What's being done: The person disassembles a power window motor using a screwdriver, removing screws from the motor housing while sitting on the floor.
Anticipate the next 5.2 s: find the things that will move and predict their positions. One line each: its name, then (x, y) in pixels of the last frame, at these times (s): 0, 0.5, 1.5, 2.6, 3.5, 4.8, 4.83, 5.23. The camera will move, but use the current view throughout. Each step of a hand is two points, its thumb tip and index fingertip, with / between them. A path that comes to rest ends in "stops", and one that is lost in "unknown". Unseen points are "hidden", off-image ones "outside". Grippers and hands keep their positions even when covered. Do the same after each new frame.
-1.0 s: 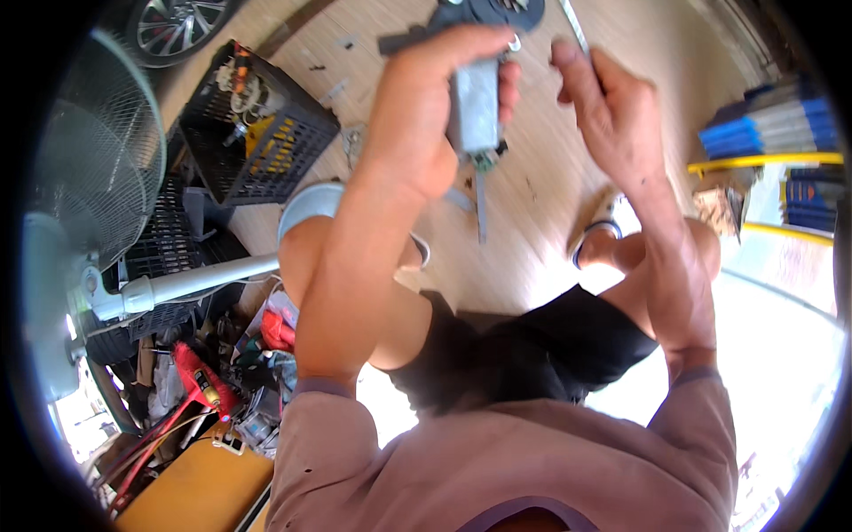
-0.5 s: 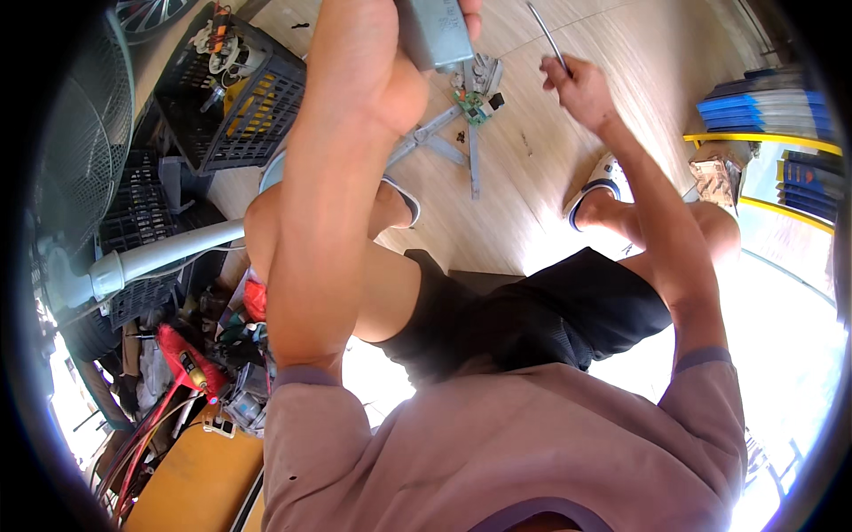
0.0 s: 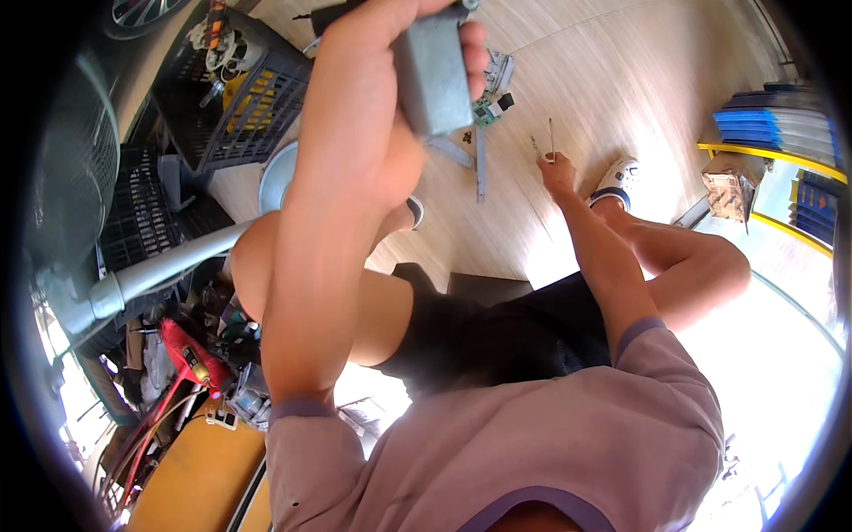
black and silver power window motor: (429, 37) (476, 42) (560, 15) (574, 7) (588, 14) (590, 8) stops
red-handled screwdriver: (552, 149) (542, 148) (722, 39) (665, 32) (655, 35) (643, 45) (643, 46) (660, 73)
small metal screw: hidden hidden (630, 25) (610, 26) (622, 35) hidden hidden (619, 37)
left hand: outside/(462, 9) (484, 3)/(508, 22) (583, 48)/(595, 29) (607, 58)/(596, 16) (616, 73)/(609, 22) (612, 72)/(604, 7) stops
right hand: (541, 158)/(548, 158) (539, 157)/(543, 158) (648, 38)/(640, 15) (625, 46)/(626, 24) (634, 47)/(642, 34) (633, 61)/(641, 36) stops

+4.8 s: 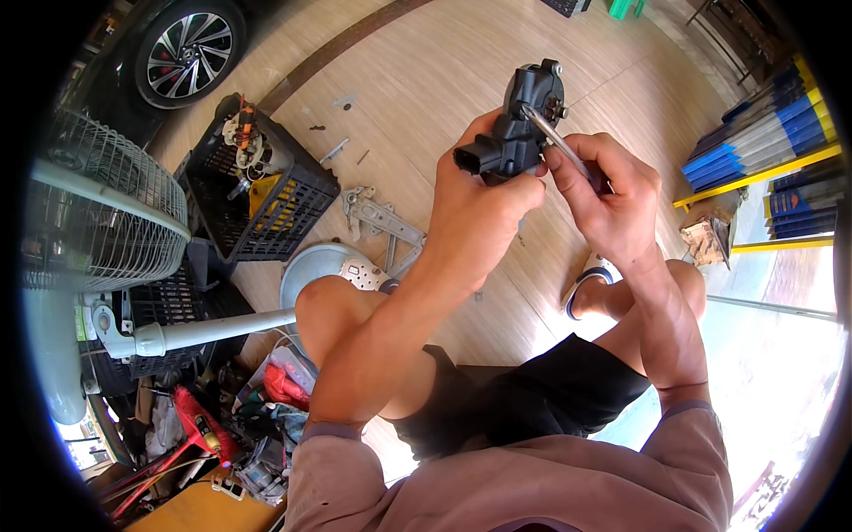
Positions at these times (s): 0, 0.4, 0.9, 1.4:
black and silver power window motor: (519, 137) (519, 134) (512, 135) (468, 136)
red-handled screwdriver: (566, 150) (579, 169) (644, 150) (565, 195)
small metal screw: hidden (545, 151) (546, 147) (512, 124)
left hand: (538, 184)/(532, 128) (537, 182)/(534, 125) (535, 176)/(529, 132) (505, 136)/(503, 135)
right hand: (561, 165)/(563, 145) (563, 165)/(563, 144) (600, 126)/(590, 131) (552, 191)/(548, 200)

